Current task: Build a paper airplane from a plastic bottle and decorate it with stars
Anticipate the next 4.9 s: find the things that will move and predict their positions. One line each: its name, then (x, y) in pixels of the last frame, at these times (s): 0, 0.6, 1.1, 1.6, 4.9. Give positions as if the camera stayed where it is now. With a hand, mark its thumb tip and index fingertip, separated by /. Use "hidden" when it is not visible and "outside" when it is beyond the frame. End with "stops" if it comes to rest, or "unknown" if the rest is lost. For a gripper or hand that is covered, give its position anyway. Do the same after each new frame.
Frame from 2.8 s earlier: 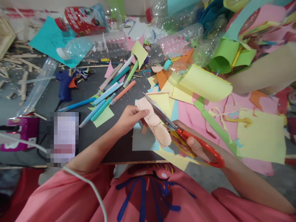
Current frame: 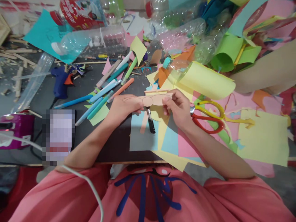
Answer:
peach paper propeller cutout: (147, 101) (150, 108) (139, 98) (124, 89) (125, 105)
scissors with red and yellow handles: (197, 112) (197, 112) (197, 112) (191, 111) (173, 125)
left hand: (145, 104)/(142, 105) (159, 115)/(147, 119) (142, 103)/(143, 109) (130, 87)/(136, 91) (144, 97)/(148, 113)
right hand: (163, 96)/(167, 100) (150, 111)/(155, 117) (181, 119)/(179, 114) (204, 117)/(192, 103) (174, 128)/(165, 137)

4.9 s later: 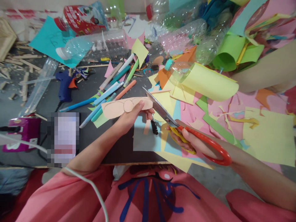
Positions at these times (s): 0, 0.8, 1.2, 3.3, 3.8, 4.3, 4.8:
peach paper propeller cutout: (128, 107) (130, 97) (131, 97) (140, 101) (142, 99) (143, 98) (144, 101)
scissors with red and yellow handles: (178, 127) (180, 127) (182, 128) (182, 130) (183, 130) (184, 130) (185, 133)
left hand: (147, 99)/(151, 114) (146, 96)/(143, 107) (145, 96)/(142, 107) (152, 108)/(147, 116) (149, 108)/(146, 116) (148, 106)/(144, 116) (146, 100)/(141, 111)
right hand: (178, 129)/(169, 138) (181, 134)/(178, 139) (182, 135)/(177, 139) (181, 142)/(182, 144) (183, 140)/(180, 142) (183, 141)/(182, 142) (187, 144)/(184, 145)

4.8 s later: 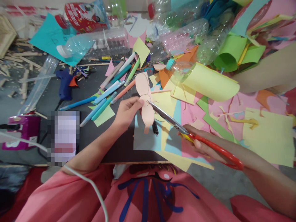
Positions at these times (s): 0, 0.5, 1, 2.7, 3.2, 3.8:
peach paper propeller cutout: (145, 101) (147, 103) (148, 105) stops
scissors with red and yellow handles: (186, 133) (183, 132) (180, 131) hidden (184, 130) (185, 131)
left hand: (147, 99)/(142, 111) (148, 104)/(143, 116) (156, 106)/(147, 121) (159, 110)/(150, 121) (156, 108)/(148, 119) (151, 108)/(146, 119)

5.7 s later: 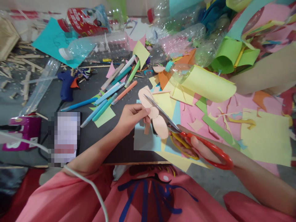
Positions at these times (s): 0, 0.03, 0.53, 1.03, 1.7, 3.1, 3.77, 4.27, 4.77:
peach paper propeller cutout: (153, 112) (154, 112) (153, 109) (154, 109) (154, 109) (156, 114) (157, 121) stops
scissors with red and yellow handles: (180, 133) (180, 133) (175, 130) (175, 130) (175, 130) (181, 132) (180, 133) (180, 132) (182, 132)
left hand: (157, 110)/(149, 120) (158, 111)/(150, 120) (155, 111)/(152, 117) (157, 113)/(152, 118) (158, 113)/(152, 119) (152, 106)/(148, 118) (154, 111)/(150, 121) (156, 113)/(150, 123) (154, 113)/(150, 121)
right hand: (188, 138)/(176, 146) (188, 138)/(176, 146) (188, 133)/(170, 143) (186, 132)/(173, 143) (186, 132)/(169, 141) (183, 139)/(178, 142) (187, 141)/(180, 148) (187, 139)/(177, 146) unknown

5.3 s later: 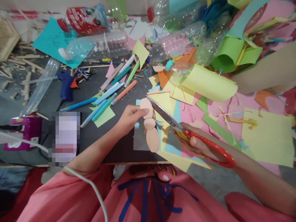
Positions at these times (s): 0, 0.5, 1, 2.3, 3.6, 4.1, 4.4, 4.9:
peach paper propeller cutout: (149, 123) (144, 122) (141, 115) (146, 86) hidden (151, 89) stops
scissors with red and yellow handles: (184, 131) (187, 130) (195, 121) (205, 110) stops
plastic bottle wrapped in yellow paper: (203, 81) (203, 81) (203, 81) (201, 80) (192, 57) (207, 65) (202, 67) (202, 65)
blue hot glue gun: (66, 83) (66, 83) (66, 83) (66, 83) (66, 83) (69, 77) (56, 70) (114, 71)
left hand: (151, 112)/(148, 121) (151, 110)/(150, 120) (145, 102)/(147, 112) (141, 100)/(141, 89) (144, 96)/(141, 89) (85, 85)/(65, 79) (71, 84)/(48, 70) (124, 85)/(111, 74)
right hand: (189, 139)/(176, 140) (193, 140)/(183, 139) (188, 130)/(189, 126) (199, 90)/(197, 74) (170, 80)/(159, 79) (183, 72)/(172, 76) (179, 71)/(169, 76) (189, 66)/(171, 73)

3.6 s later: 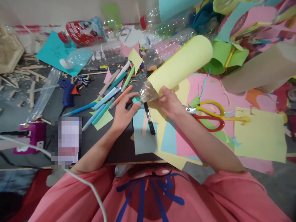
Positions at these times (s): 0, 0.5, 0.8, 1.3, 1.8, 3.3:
plastic bottle wrapped in yellow paper: (177, 67) (193, 72) (189, 73) (189, 72) (183, 75) (182, 76)
blue hot glue gun: (68, 90) (70, 85) (59, 79) (111, 79) (112, 83) (117, 85)
left hand: (138, 100)/(137, 94) (85, 91)/(67, 87) (72, 91)/(51, 79) (121, 90)/(109, 81) (126, 90)/(110, 86) (122, 95)/(113, 91)
right hand: (161, 86)/(152, 84) (174, 77)/(165, 80) (171, 76)/(163, 81) (179, 71)/(164, 77) (182, 72)/(165, 79) (183, 72)/(169, 78)

